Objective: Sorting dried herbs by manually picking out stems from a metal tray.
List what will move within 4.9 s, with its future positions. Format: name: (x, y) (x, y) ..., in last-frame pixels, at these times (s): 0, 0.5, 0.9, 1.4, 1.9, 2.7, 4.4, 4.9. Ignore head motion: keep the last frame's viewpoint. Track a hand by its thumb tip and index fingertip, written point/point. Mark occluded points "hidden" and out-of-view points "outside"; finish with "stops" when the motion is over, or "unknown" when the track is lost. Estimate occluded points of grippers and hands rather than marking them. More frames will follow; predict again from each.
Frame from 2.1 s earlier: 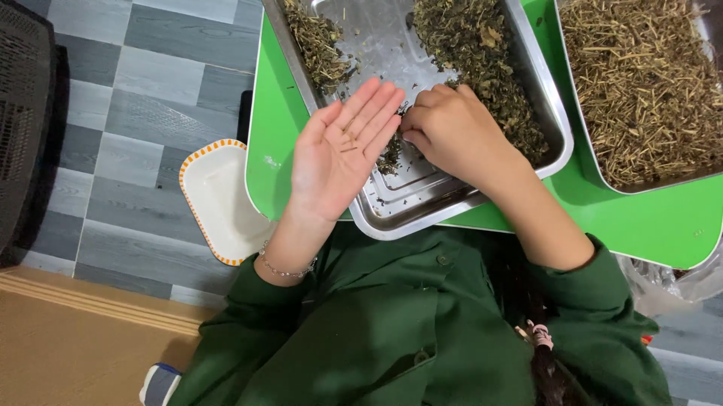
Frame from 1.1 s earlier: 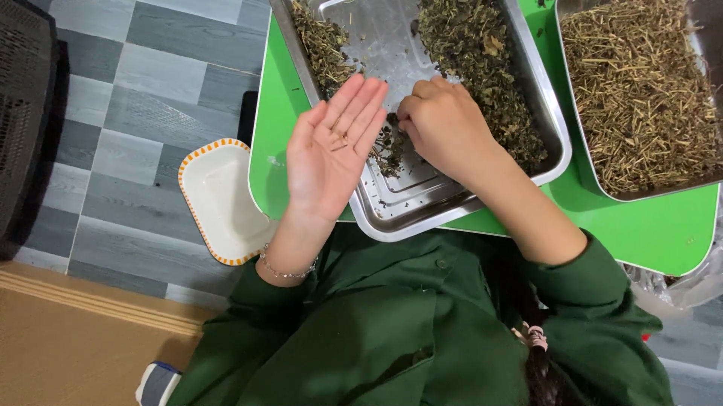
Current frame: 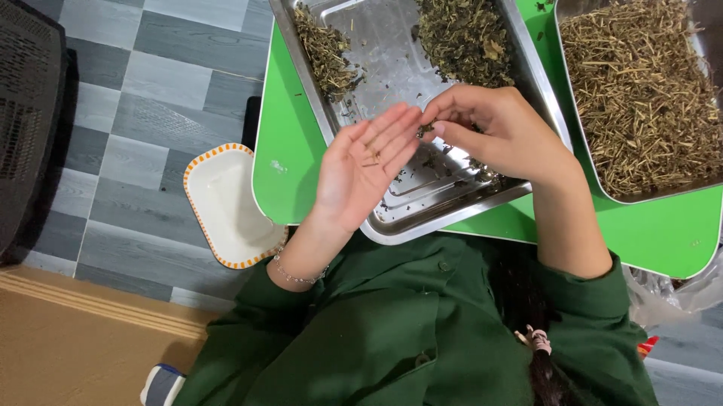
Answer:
small bunch of dried stems: (372, 157) hidden hidden hidden (376, 175) (359, 163) (360, 120) hidden
left hand: (364, 121)/(402, 105) (417, 154)/(421, 124) (425, 153)/(431, 137) (424, 140)/(436, 115) (380, 124)/(419, 114) (356, 125)/(376, 109) (347, 58)/(397, 53) unknown
right hand: (431, 129)/(420, 122) (434, 148)/(432, 135) (447, 164)/(444, 146) (448, 153)/(444, 145) (443, 106)/(443, 106) (441, 120)/(441, 120) (448, 172)/(454, 158) (463, 189)/(468, 183)

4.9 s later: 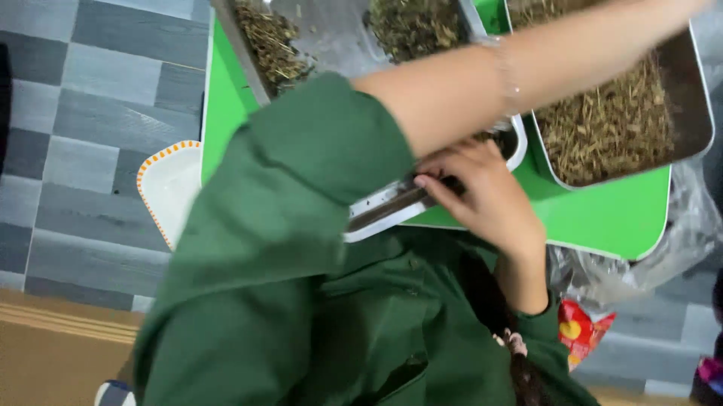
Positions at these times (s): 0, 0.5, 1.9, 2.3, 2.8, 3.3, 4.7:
right hand: (416, 180)/(421, 174) (362, 220)/(374, 150) (376, 133)/(388, 130) (388, 135)/(373, 111) (364, 139)/(362, 138) (358, 136)/(364, 138) (398, 132)/(386, 129)

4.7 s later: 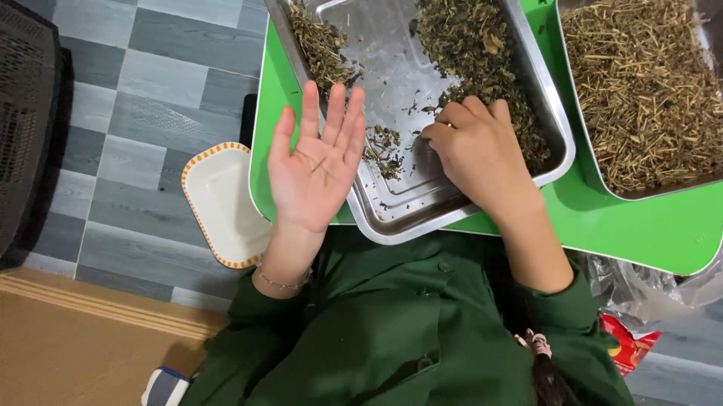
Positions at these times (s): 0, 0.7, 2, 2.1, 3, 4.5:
small bunch of dried stems: (320, 168) (322, 170) (322, 169) (321, 170) (325, 171) (292, 171)
left hand: (289, 111)/(311, 86) (291, 112)/(320, 92) (289, 113)/(317, 91) (287, 114)/(316, 91) (288, 117)/(318, 89) (252, 118)/(276, 84)
right hand: (444, 136)/(431, 132) (446, 137)/(445, 135) (395, 187)/(412, 138) (403, 179)/(425, 133) (415, 161)/(406, 157) (389, 149)/(390, 146)

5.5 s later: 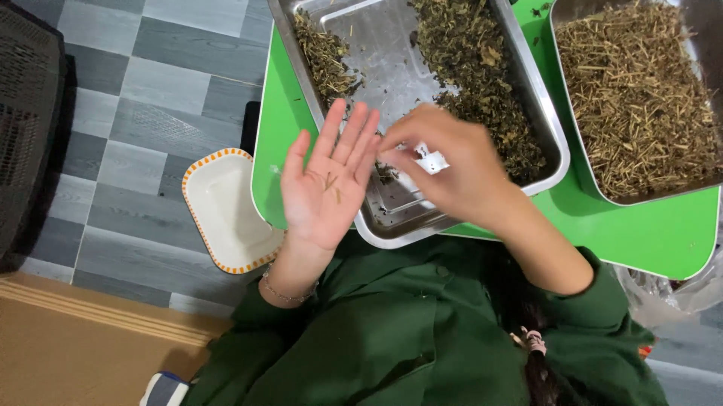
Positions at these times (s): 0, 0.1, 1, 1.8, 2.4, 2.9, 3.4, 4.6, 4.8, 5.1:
small bunch of dried stems: (331, 185) (341, 190) (333, 186) (362, 197) (313, 184) (311, 185) (312, 183) (320, 183) (346, 192) (377, 200)
left hand: (308, 132)/(341, 107) (316, 135)/(350, 111) (315, 135)/(350, 112) (351, 145)/(386, 125) (297, 135)/(321, 110) (295, 136)/(319, 113) (295, 134)/(319, 113) (305, 136)/(330, 118) (339, 143)/(374, 122) (376, 154)/(408, 135)
right hand: (387, 154)/(375, 149) (365, 161)/(352, 153) (419, 134)/(426, 130) (402, 160)/(391, 159) (410, 147)/(407, 139) (419, 149)/(417, 140) (417, 140)/(422, 136) (410, 128)/(410, 130) (396, 156)/(397, 166) (395, 178)/(392, 179)

